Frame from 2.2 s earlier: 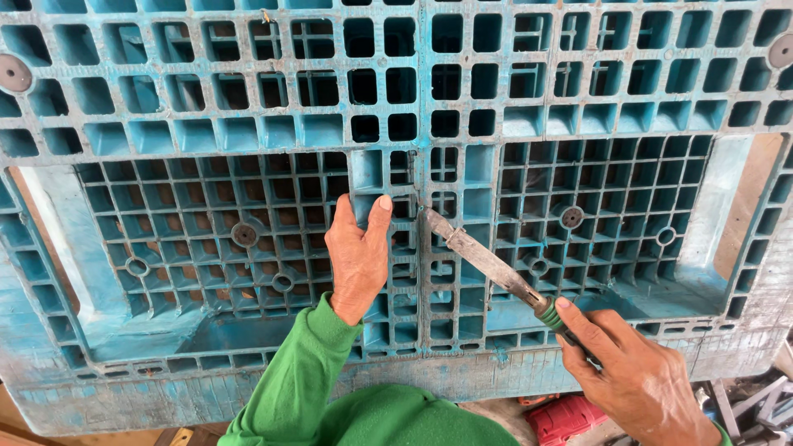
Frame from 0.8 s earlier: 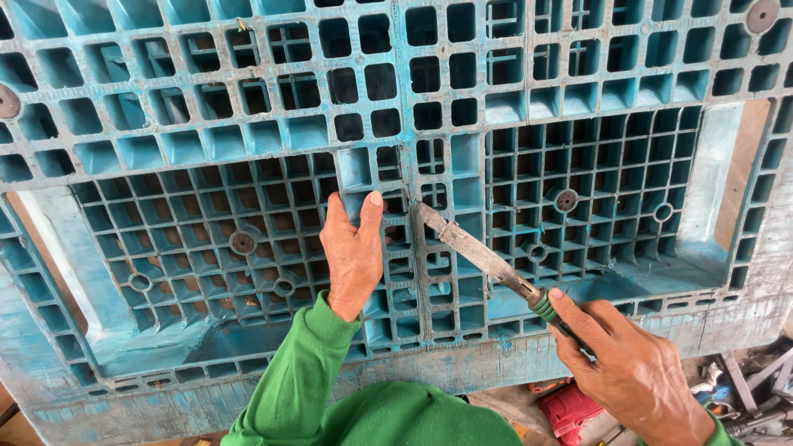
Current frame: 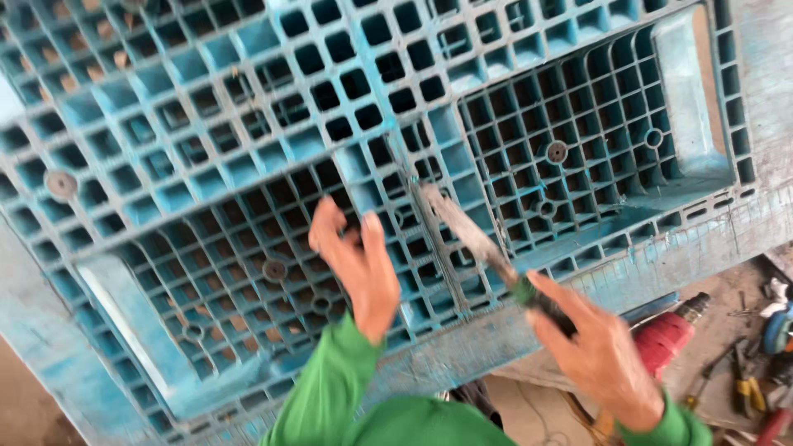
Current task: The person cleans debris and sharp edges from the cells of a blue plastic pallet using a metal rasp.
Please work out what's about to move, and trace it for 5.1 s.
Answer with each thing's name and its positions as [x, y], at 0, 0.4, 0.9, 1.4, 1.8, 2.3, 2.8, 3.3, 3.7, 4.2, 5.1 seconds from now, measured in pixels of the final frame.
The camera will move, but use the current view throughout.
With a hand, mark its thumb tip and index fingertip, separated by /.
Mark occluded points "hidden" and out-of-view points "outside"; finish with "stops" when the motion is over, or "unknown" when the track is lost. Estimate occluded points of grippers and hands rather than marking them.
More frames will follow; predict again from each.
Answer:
metal rasp-like tool with green and black handle: [498, 263] [407, 255] [345, 223] [331, 210] [324, 202] [314, 201] [309, 207] [327, 224] [326, 231] [320, 206] [311, 208]
left hand: [372, 218]/[337, 204] [425, 323]/[402, 300] [309, 274]/[292, 236] [305, 251]/[288, 191] [292, 240]/[276, 186] [287, 239]/[269, 183] [277, 248]/[260, 192] [309, 227]/[305, 278] [301, 236]/[302, 286] [291, 247]/[270, 214] [285, 244]/[256, 248]
right hand: [530, 321]/[537, 270] [443, 320]/[413, 275] [464, 221]/[476, 195] [456, 204]/[469, 178] [460, 196]/[471, 171] stops

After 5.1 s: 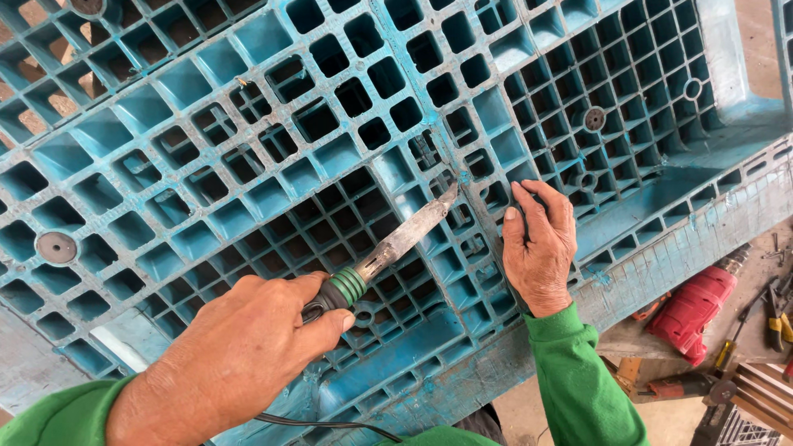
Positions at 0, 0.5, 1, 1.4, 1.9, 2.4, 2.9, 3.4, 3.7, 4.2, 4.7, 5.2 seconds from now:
metal rasp-like tool with green and black handle: [365, 270] [364, 267] [392, 289] [401, 285] [425, 286] [428, 284] [427, 276] [431, 281] [441, 281] [442, 274] stops
left hand: [349, 323]/[313, 326] [337, 325]/[305, 309] [381, 302]/[391, 349] [380, 285]/[408, 338] [405, 291]/[440, 343] [410, 297]/[440, 351] [410, 284]/[439, 347] [413, 290]/[446, 352] [429, 290]/[454, 352] [430, 277]/[454, 338] [422, 285]/[449, 344] [423, 284]/[449, 345]
right hand: [514, 210]/[517, 188] [513, 210]/[515, 186] [510, 208]/[513, 184] [511, 206]/[514, 183] [515, 204]/[518, 181] [515, 202]/[518, 179] [516, 200]/[519, 178] [517, 200]/[519, 177] [518, 199]/[520, 175] stops

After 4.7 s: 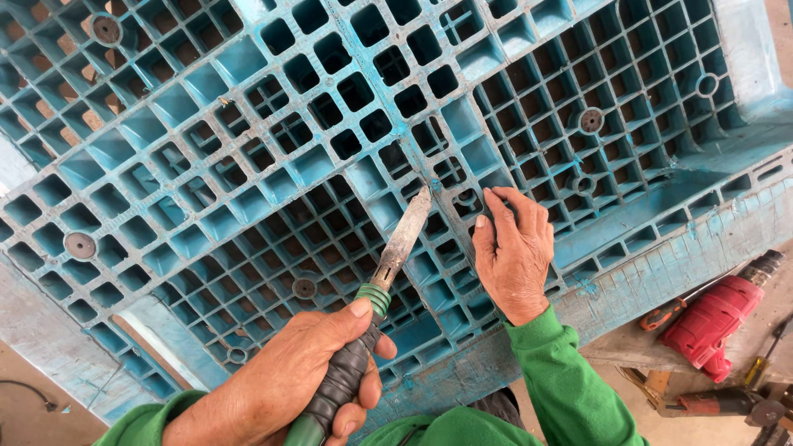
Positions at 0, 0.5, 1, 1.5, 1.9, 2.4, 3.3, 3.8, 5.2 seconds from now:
metal rasp-like tool with green and black handle: [375, 292] [374, 292] [379, 289] [493, 321] [538, 299] [534, 267] [565, 230] [565, 232] [548, 408]
left hand: [358, 302]/[380, 359] [357, 303]/[380, 360] [396, 366]/[380, 324] [477, 430]/[442, 345] [400, 248]/[410, 241] [403, 238]/[412, 237] [409, 233]/[415, 231] [407, 232]/[415, 232] [428, 325]/[421, 326]
right hand: [483, 218]/[487, 194] [482, 218]/[487, 193] [475, 346]/[456, 302] [490, 366]/[485, 347] [562, 352]/[565, 298] [561, 310]/[562, 256] [604, 269]/[593, 215] [603, 268]/[589, 216] outside/[543, 422]

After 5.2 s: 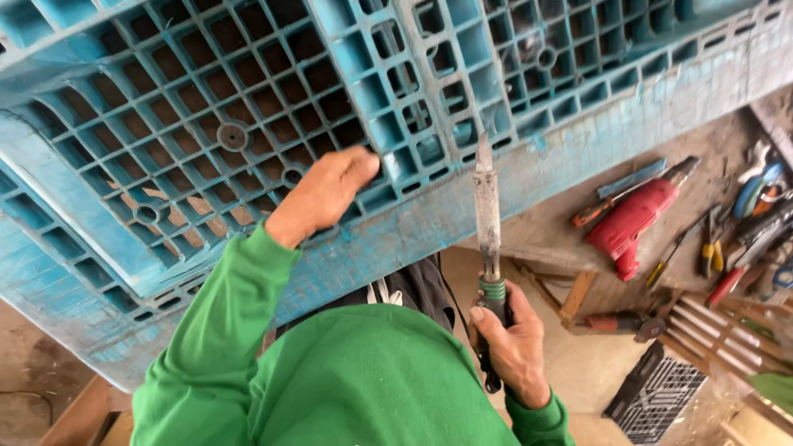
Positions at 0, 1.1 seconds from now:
metal rasp-like tool with green and black handle: [491, 266] [420, 273]
left hand: [374, 161]/[366, 177] [302, 319]/[299, 310]
right hand: [476, 312]/[484, 284] [431, 319]/[436, 284]

